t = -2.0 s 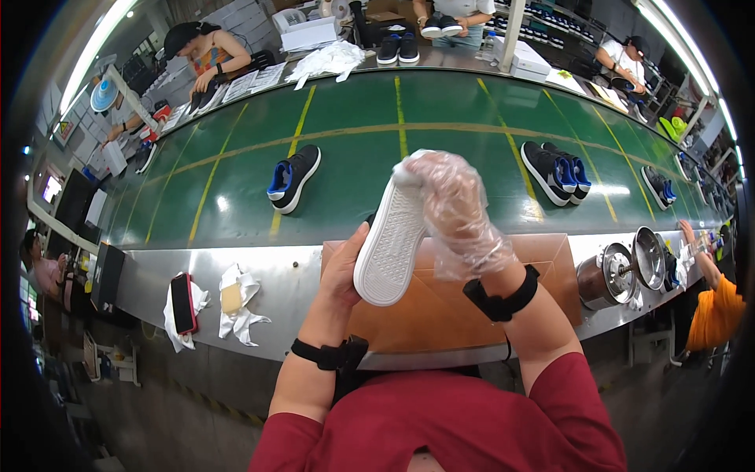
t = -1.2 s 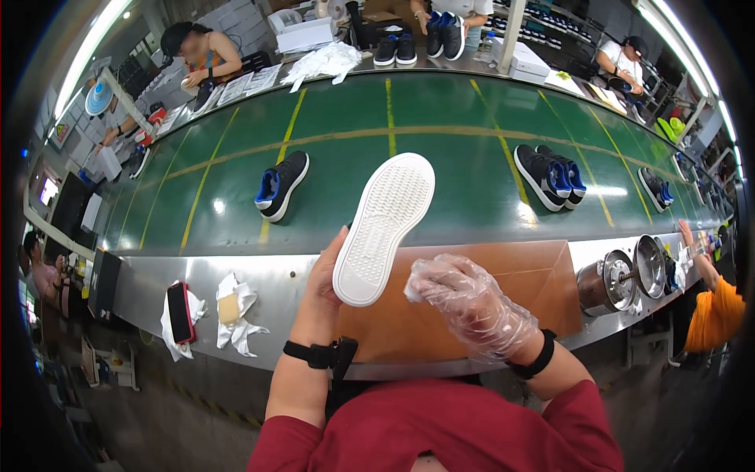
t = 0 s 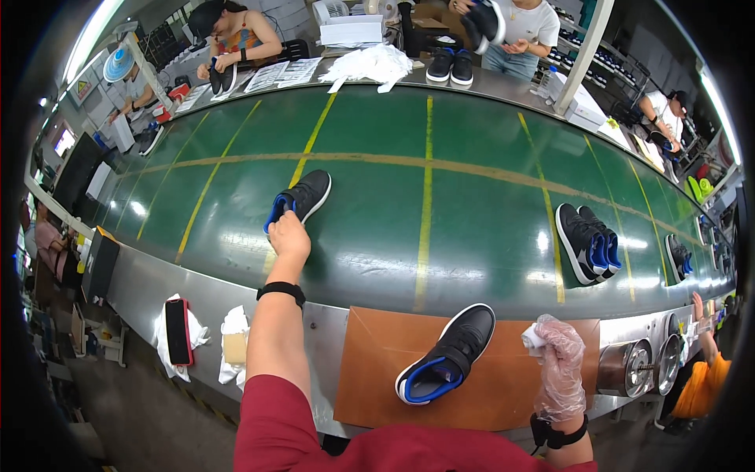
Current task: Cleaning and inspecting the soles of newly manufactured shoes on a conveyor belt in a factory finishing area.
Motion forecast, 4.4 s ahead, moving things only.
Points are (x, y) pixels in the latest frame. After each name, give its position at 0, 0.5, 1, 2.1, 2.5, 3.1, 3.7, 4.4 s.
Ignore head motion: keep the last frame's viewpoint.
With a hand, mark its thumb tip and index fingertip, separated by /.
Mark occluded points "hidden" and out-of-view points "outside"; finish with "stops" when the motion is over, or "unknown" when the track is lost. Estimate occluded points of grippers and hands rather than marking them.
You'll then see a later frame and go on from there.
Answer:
black sneaker with white sole and blue lining: (300, 201) (435, 295) (473, 361) (464, 340) (466, 334) (455, 325) (433, 317) (428, 314)
small white wiping cloth: (533, 339) (388, 383) (415, 405) (475, 391) (546, 359) (435, 432) (412, 453) (386, 416)
left hand: (305, 226)/(285, 213) (366, 282)/(393, 283) (403, 338)/(429, 336) (401, 327)/(442, 318) (415, 318)/(443, 315) (407, 315)/(432, 314) (387, 319)/(424, 313) (381, 337)/(415, 333)
right hand: (547, 341)/(540, 332) (434, 399)/(406, 386) (449, 414)/(432, 401) (488, 409)/(483, 404) (517, 418)/(561, 379) (459, 447)/(438, 443) (437, 464)/(414, 458) (429, 424)/(403, 409)

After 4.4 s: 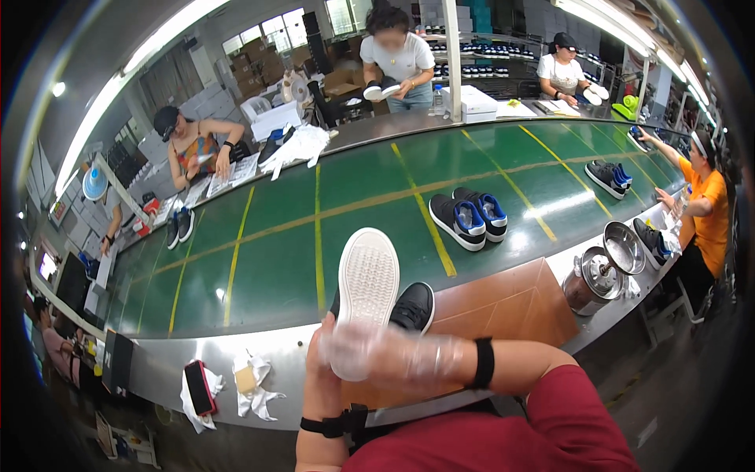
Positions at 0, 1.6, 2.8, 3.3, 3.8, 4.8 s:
black sneaker with white sole and blue lining: (412, 310) (411, 324) (283, 208) stops
black sneaker with white sole and blue lining: (363, 297) (371, 312) (307, 213) stops
black sneaker with white sole and blue lining: (457, 222) (457, 222) (457, 222) (436, 205) (383, 299) (356, 326)
black sneaker with white sole and blue lining: (485, 214) (485, 214) (485, 214) (467, 203) (433, 315) (444, 298)
small white wiping cloth: (329, 346) (472, 334) (512, 280) (533, 287) (628, 247) (578, 231)
left hand: (328, 313)/(354, 309) (391, 366)/(388, 345) (458, 226)/(451, 206) (469, 244)/(454, 238) (381, 366)/(373, 351) (391, 319)/(394, 304)
right hand: (367, 353)/(337, 336) (491, 336)/(478, 329) (524, 286)/(515, 274) (543, 291)/(535, 281) (628, 248)/(627, 237) (594, 237)/(584, 231)

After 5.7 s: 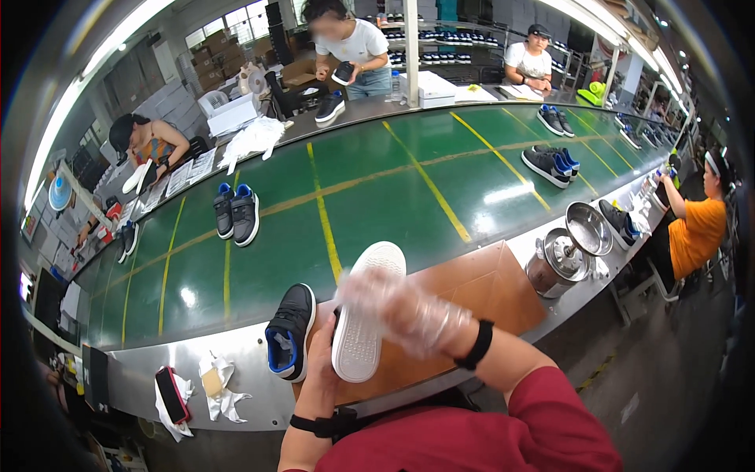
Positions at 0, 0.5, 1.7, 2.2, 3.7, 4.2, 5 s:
black sneaker with white sole and blue lining: (290, 332) (290, 332) (290, 332) (290, 332) (290, 332) (290, 332) (293, 309)
black sneaker with white sole and blue lining: (366, 314) (365, 325) (365, 281) (354, 285) (359, 298) (381, 326) (391, 334)
small white wiping cloth: (346, 289) (385, 250) (327, 305) (389, 342) (392, 329) (583, 215) (535, 204)
left hand: (329, 316)/(352, 307) (327, 326)/(346, 317) (328, 293)/(348, 290) (317, 289)/(339, 283) (324, 302)/(346, 297) (361, 350)/(358, 342) (276, 317)/(261, 304)
right hand: (367, 321)/(347, 301) (395, 261)/(384, 258) (358, 327)/(331, 317) (415, 354)/(389, 348) (408, 322)/(393, 326) (589, 222)/(586, 211) (542, 205)/(535, 197)

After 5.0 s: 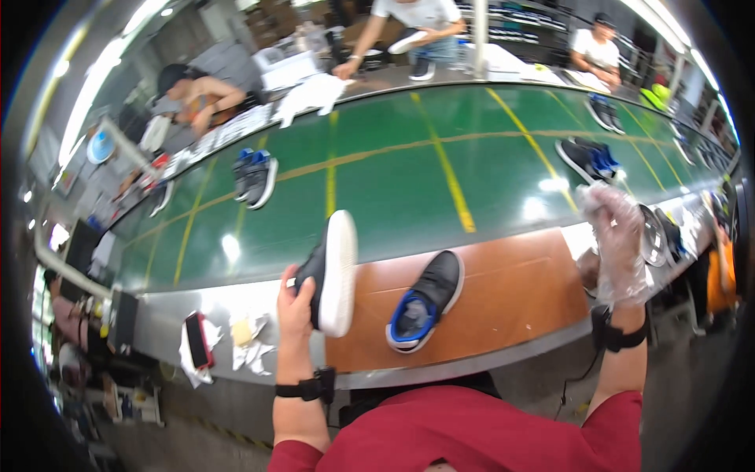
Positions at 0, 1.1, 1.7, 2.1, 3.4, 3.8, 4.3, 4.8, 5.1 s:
black sneaker with white sole and blue lining: (327, 274) (371, 291) (376, 298) (363, 298) (361, 252) (366, 244) (358, 248) (364, 250) (351, 250)
small white wiping cloth: (586, 198) (348, 277) (392, 209) (438, 251) (362, 240) (333, 326) (369, 228) (370, 261) (343, 362)
left hand: (308, 280)/(295, 266) (337, 287)/(346, 275) (340, 289)/(352, 276) (328, 292)/(347, 281) (329, 253)/(346, 243) (333, 253)/(345, 245) (327, 252)/(350, 244) (330, 254)/(351, 247) (320, 260)/(340, 251)
right hand: (594, 201)/(587, 190) (376, 305)/(346, 283) (409, 210)/(400, 199) (442, 257)/(438, 258) (394, 264)/(375, 245) (362, 349)/(341, 341) (392, 258)/(370, 248) (401, 270)/(368, 255) (378, 374)/(345, 365)

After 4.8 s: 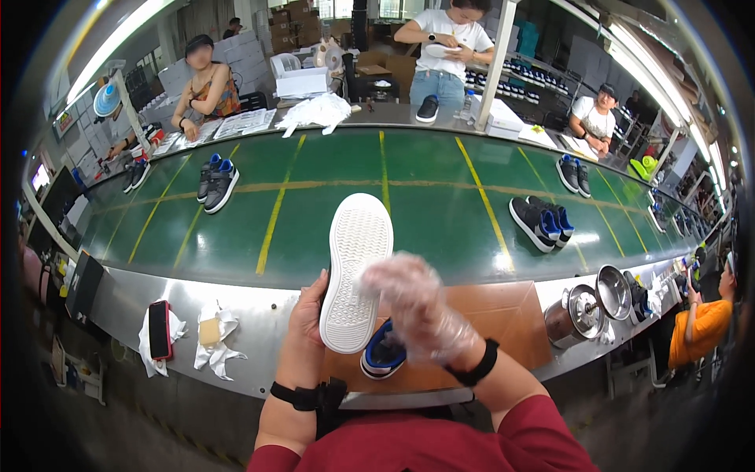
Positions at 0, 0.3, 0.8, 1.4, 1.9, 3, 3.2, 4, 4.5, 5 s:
black sneaker with white sole and blue lining: (355, 273) (344, 270) (363, 301) (362, 316) (356, 276) (348, 303) (366, 313) (341, 217) (316, 175) (316, 175)
black sneaker with white sole and blue lining: (386, 348) (386, 348) (386, 348) (386, 348) (386, 348) (386, 348) (386, 348) (326, 181) (290, 170) (290, 170)
small white wiping cloth: (369, 284) (325, 375) (381, 213) (412, 223) (352, 374) (452, 315) (459, 322) (473, 307) (455, 296) (570, 275)
left hand: (323, 270)/(344, 267) (312, 274)/(332, 269) (330, 291)/(342, 281) (334, 306)/(344, 293) (325, 275)/(340, 267) (349, 329)/(352, 302) (366, 365)/(381, 338) (313, 177)/(327, 183) (294, 158)/(299, 167) (382, 293)/(382, 290)
right hand: (395, 298)/(370, 278) (357, 391)/(328, 378) (391, 231)/(379, 215) (419, 231)/(413, 226) (381, 365)/(356, 354) (468, 326)/(462, 313) (474, 327)/(468, 320) (484, 310)/(480, 302) (467, 298)/(463, 291) (578, 291)/(578, 273)

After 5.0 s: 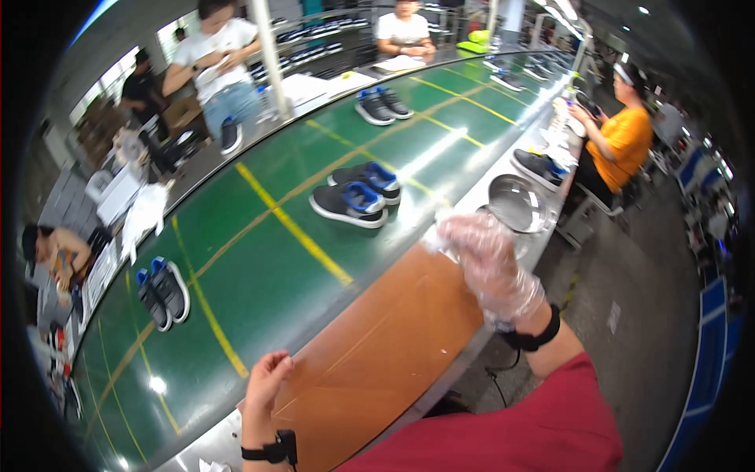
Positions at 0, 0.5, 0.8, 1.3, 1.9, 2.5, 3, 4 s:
black sneaker with white sole and blue lining: (348, 206) (348, 206) (348, 206) (348, 206) (333, 212) (276, 364) (274, 409) (280, 428)
black sneaker with white sole and blue lining: (368, 183) (368, 183) (368, 183) (368, 183) (363, 193) (329, 360) (320, 404) (332, 407)
small white wiping cloth: (436, 237) (521, 191) (510, 194) (510, 206) (513, 206) (509, 204) (500, 191) (294, 387)
left hand: (286, 362)/(286, 355) (341, 391)/(336, 380) (357, 328)/(346, 316) (377, 237)/(365, 207) (392, 218)/(375, 218) (336, 405)/(312, 396) (343, 442)/(324, 439) (296, 418)/(310, 393)
right hand: (459, 244)/(443, 231) (532, 195)/(528, 181) (524, 195)/(516, 188) (526, 208)/(521, 205) (527, 206)/(519, 201) (521, 201)/(519, 202) (508, 192)/(503, 188) (332, 400)/(304, 403)

